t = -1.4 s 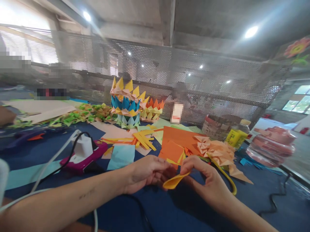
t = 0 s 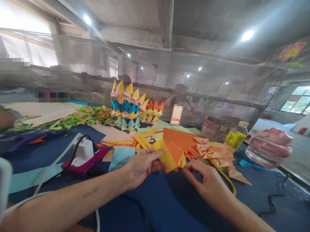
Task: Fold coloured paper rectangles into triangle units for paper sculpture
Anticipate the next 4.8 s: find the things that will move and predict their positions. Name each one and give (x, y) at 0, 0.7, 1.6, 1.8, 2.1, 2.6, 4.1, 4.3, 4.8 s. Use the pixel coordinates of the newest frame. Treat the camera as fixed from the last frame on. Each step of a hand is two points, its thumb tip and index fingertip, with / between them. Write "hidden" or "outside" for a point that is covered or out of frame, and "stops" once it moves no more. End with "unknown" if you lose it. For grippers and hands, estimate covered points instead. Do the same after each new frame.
yellow folded paper: (165, 157) (157, 143) (154, 139) (153, 138) (153, 136) (153, 141) stops
red and yellow handled scissors: (226, 178) (225, 183) (233, 168) (205, 163) (183, 154) (182, 167) (184, 169) stops
left hand: (167, 150)/(169, 153) (159, 137)/(162, 138) unknown
right hand: (184, 167)/(185, 176) (240, 199)/(224, 178) (216, 167)/(217, 160) (187, 161)/(191, 154) (172, 149)/(173, 153) (166, 167)/(175, 168) (165, 169)/(175, 171) (165, 169)/(177, 173) (167, 165)/(179, 172)

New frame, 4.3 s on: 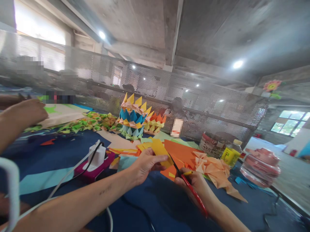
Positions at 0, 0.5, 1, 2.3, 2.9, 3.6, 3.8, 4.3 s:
yellow folded paper: (161, 153) (161, 153) hidden (171, 175) (175, 182) (175, 198) stops
red and yellow handled scissors: (186, 181) (186, 181) (219, 199) (224, 200) stops
right hand: (171, 179)/(180, 185) (172, 176)/(182, 184) (220, 190)/(209, 187) (184, 177)/(175, 170) (183, 185)/(177, 191) (179, 209)/(181, 215) (176, 204)/(181, 209) (174, 205)/(181, 209)

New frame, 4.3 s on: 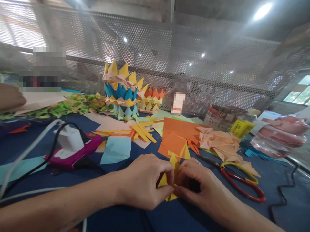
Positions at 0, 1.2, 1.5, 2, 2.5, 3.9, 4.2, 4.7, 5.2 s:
left hand: (170, 189)/(169, 187) (165, 206)/(175, 195) (167, 179)/(170, 187) (172, 185)/(170, 189) (168, 182)/(169, 185) (159, 202)/(167, 205) (158, 207)/(164, 210) (160, 208)/(160, 216) (165, 203)/(170, 206)
right hand: (175, 187)/(183, 192) (184, 187)/(179, 184) (183, 186)/(179, 186) (182, 185)/(179, 186) (184, 186)/(179, 187) (179, 187)/(180, 188) (175, 191)/(178, 187) (177, 187)/(182, 190) (177, 186)/(181, 189)

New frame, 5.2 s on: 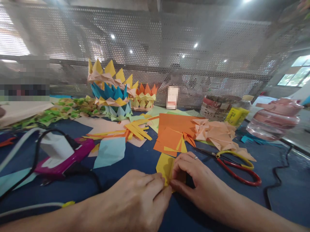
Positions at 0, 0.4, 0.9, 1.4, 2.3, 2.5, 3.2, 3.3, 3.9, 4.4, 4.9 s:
yellow folded paper: (167, 171) (169, 172) (168, 172) (167, 171) (168, 178) (168, 178) (171, 176) (169, 171) (170, 174) (173, 174) (176, 183)
left hand: (160, 199)/(167, 201) (167, 220)/(171, 198) (170, 223)/(171, 195) (167, 220)/(169, 194) (158, 180)/(166, 177) (162, 178)/(165, 178) (162, 180)/(167, 190) (160, 198)/(164, 206) (167, 221)/(174, 204) (170, 200)/(169, 192) (159, 179)/(169, 186)
right hand: (174, 180)/(177, 183) (175, 180)/(172, 174) (175, 167)/(175, 176) (175, 178)/(175, 180) (174, 184)/(178, 177) (173, 185)/(178, 179) (172, 183)/(177, 178) (173, 183)/(177, 178) (173, 184)/(178, 179) (198, 165)/(180, 156) (184, 180)/(180, 179)

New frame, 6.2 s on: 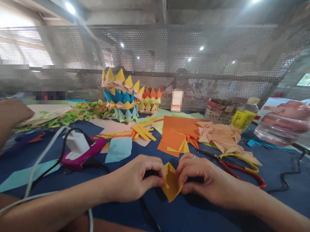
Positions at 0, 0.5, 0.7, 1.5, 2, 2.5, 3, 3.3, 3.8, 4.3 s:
yellow folded paper: (171, 182) (169, 185) (169, 184) (169, 185) (169, 184) (169, 184) (170, 181) (166, 179) (165, 179) (167, 182)
left hand: (165, 180)/(164, 187) (165, 184)/(164, 187) (163, 184)/(162, 189) (163, 183)/(162, 188) (164, 184)/(162, 188) (164, 183)/(168, 185) (164, 191)/(171, 199) (162, 191)/(173, 202) (162, 200)/(174, 207) (158, 206)/(165, 208)
right hand: (178, 188)/(181, 193) (172, 188)/(179, 192) (171, 188)/(178, 191) (171, 190)/(179, 192) (172, 189)/(179, 190) (177, 190)/(175, 183) (174, 189)/(176, 186) (174, 188)/(179, 188) (176, 184)/(180, 188) (178, 185)/(176, 179)

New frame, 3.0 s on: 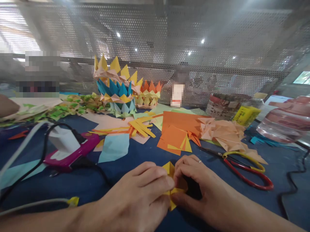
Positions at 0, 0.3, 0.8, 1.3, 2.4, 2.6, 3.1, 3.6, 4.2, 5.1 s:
yellow folded paper: (173, 185) (169, 182) (168, 182) (169, 185) (175, 189) (174, 188) (173, 188) (173, 188) (184, 191) (172, 178)
left hand: (167, 199)/(174, 206) (165, 200)/(177, 209) (166, 210)/(179, 216) (160, 214)/(167, 215) (166, 169)/(178, 167) (171, 161)/(175, 158) (158, 164)/(180, 163) (154, 180)/(176, 170) (167, 184)/(178, 185) (162, 176)/(167, 183)
right hand: (177, 192)/(179, 189) (176, 191)/(184, 193) (179, 187)/(184, 192) (181, 187)/(180, 182) (189, 180)/(183, 177) (186, 170)/(185, 170) (181, 225)/(172, 172) (180, 176)/(178, 167) (184, 164)/(181, 156) (189, 179)/(176, 189)

